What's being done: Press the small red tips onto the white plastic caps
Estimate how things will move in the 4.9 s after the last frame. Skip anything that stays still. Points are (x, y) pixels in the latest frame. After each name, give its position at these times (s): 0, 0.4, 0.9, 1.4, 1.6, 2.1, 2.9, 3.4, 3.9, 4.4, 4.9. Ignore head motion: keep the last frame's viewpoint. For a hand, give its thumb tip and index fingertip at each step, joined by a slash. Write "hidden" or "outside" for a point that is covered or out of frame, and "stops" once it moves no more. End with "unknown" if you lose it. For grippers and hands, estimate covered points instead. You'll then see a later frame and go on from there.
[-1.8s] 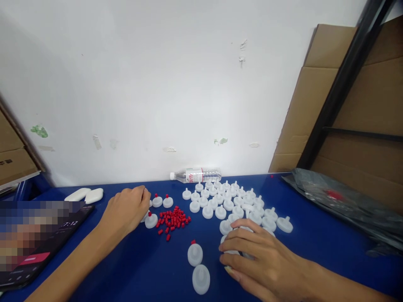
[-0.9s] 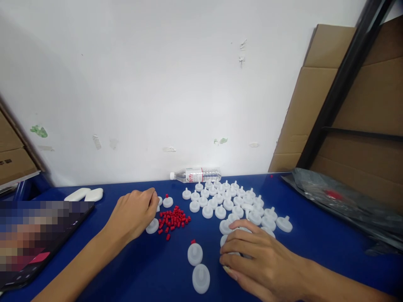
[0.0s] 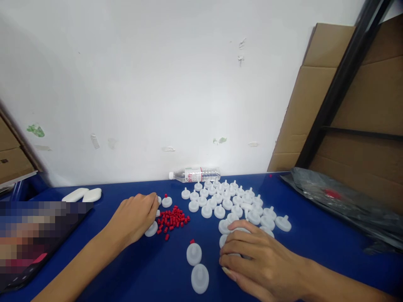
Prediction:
white plastic cap: (200, 279) (200, 279) (200, 279) (200, 279) (200, 279) (200, 279) (200, 279) (200, 279) (200, 279) (200, 279) (212, 281)
white cap with red tip: (157, 213) (156, 208) (156, 211) (156, 213) (156, 210) (149, 208) stops
left hand: (154, 200)/(151, 211) (151, 195)/(148, 208) (151, 195)/(148, 207) (152, 200)/(149, 211) (151, 198)/(148, 209) (146, 190)/(142, 202) (157, 200)/(146, 210) (158, 205)/(156, 209) (178, 215)/(181, 210) (179, 216)/(182, 218) (179, 215)/(181, 218)
right hand: (228, 269)/(222, 269) (228, 270)/(223, 270) (228, 271)/(224, 271) (228, 271)/(223, 271) (228, 272)/(223, 271) (228, 271)/(222, 271) (227, 271)/(223, 271) (226, 269)/(218, 264) outside/(198, 298) outside/(199, 285) outside/(211, 293)

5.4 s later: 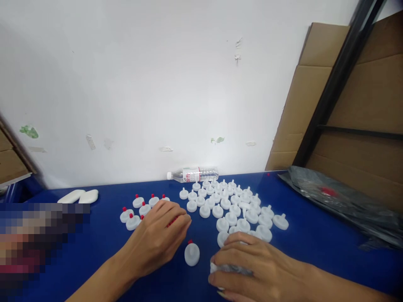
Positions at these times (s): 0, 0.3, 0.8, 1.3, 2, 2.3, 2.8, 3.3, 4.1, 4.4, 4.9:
white plastic cap: (219, 269) (223, 252) (223, 250) (222, 246) (222, 243) (222, 243) (218, 244) (220, 249) (219, 250) (219, 254) (218, 255)
left hand: (185, 222)/(191, 225) (190, 238)/(206, 241) (199, 248)/(215, 240) (197, 247)/(214, 240) (200, 246)/(215, 244) (198, 248)/(214, 243) (200, 256)/(216, 249) (208, 264)/(221, 259) (206, 258)/(219, 254) (208, 265)/(222, 263) (212, 274)/(223, 273)
right hand: (223, 291)/(213, 282) (229, 268)/(212, 262) (231, 266)/(213, 263) (231, 261)/(215, 258) (234, 251)/(218, 253) (233, 253)/(219, 254) (229, 259)/(213, 242) (227, 271)/(212, 246) (227, 261)/(210, 244) (225, 269)/(210, 248) (225, 285)/(211, 254)

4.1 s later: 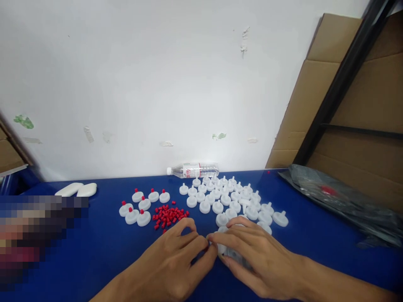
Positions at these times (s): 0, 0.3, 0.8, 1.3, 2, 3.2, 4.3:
white plastic cap: (220, 246) (219, 250) (219, 250) (221, 254) (225, 261) (229, 266) (232, 269)
left hand: (206, 253)/(219, 250) (208, 260)/(223, 258) (213, 269)/(223, 268) (213, 267)/(224, 271) (215, 268)/(226, 272) (225, 275)/(228, 277) (217, 269)/(224, 276)
right hand: (228, 256)/(210, 240) (225, 264)/(211, 243) (225, 280)/(211, 249) (226, 283)/(213, 253) (227, 277)/(213, 254) (234, 276)/(218, 260) (228, 294)/(217, 256)

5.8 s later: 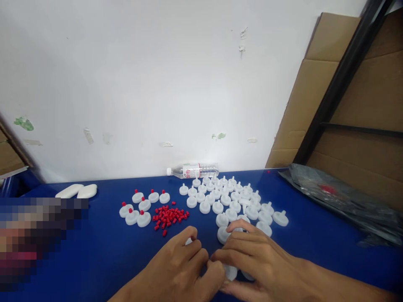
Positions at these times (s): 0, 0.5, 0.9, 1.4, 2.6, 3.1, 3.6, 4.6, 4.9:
left hand: (210, 263)/(204, 291) (211, 263)/(207, 286) (216, 268)/(207, 286) (219, 267)/(209, 282) (219, 265)/(208, 277) (219, 265)/(207, 275) stops
right hand: (221, 284)/(215, 264) (222, 283)/(218, 267) (220, 283)/(222, 273) (221, 282)/(219, 268) (221, 279)/(220, 270) (220, 278)/(220, 270) (221, 278)/(220, 270) (222, 276)/(219, 269) (222, 274)/(218, 267)

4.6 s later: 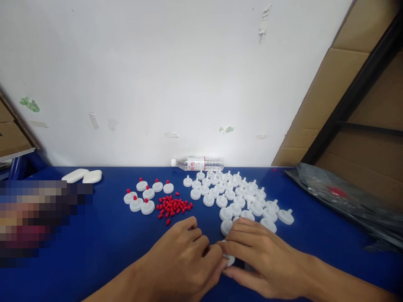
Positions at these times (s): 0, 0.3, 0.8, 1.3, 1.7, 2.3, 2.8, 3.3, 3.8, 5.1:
white plastic cap: (229, 259) (228, 258) (228, 257) (228, 257) (228, 257) (228, 258) (227, 256) (227, 255) (227, 255) (228, 249)
left hand: (223, 256)/(211, 266) (222, 256)/(209, 264) (222, 254)/(209, 262) (222, 255)/(209, 263) (223, 254)/(209, 263) (222, 254)/(209, 262) (221, 254)/(208, 260) (221, 255)/(208, 261) (221, 254)/(209, 260) (219, 246)/(209, 254)
right hand: (226, 268)/(223, 260) (225, 265)/(222, 259) (227, 263)/(220, 256) (227, 263)/(220, 256) (226, 262)/(220, 257) (227, 263)/(221, 256) (226, 262)/(220, 256) (226, 262)/(221, 257) (227, 263)/(221, 257) (228, 256)/(218, 244)

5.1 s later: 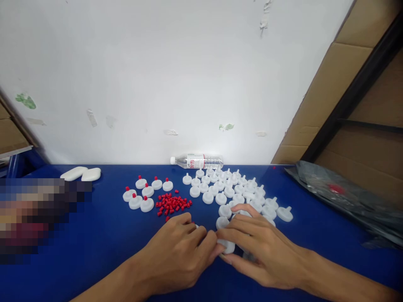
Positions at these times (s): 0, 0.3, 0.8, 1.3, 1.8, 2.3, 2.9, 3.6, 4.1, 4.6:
white plastic cap: (227, 246) (229, 245) (230, 246) (178, 179) (164, 187) (164, 189) (165, 186) (166, 186) hidden hidden
left hand: (218, 243)/(208, 251) (219, 242)/(213, 244) (217, 244)/(218, 238) (172, 180)/(170, 183) (157, 180)/(157, 185) (160, 179)/(155, 190) (159, 180)/(154, 186) (170, 189)/(168, 188) (179, 199)/(177, 202) (174, 198)/(180, 201)
right hand: (226, 252)/(217, 240) (229, 251)/(219, 239) (229, 253)/(219, 238) (230, 234)/(222, 230) (230, 230)/(223, 229) (230, 231)/(223, 233) (229, 231)/(222, 233) (224, 239)/(222, 239) (225, 239)/(221, 241) (226, 244)/(218, 244)

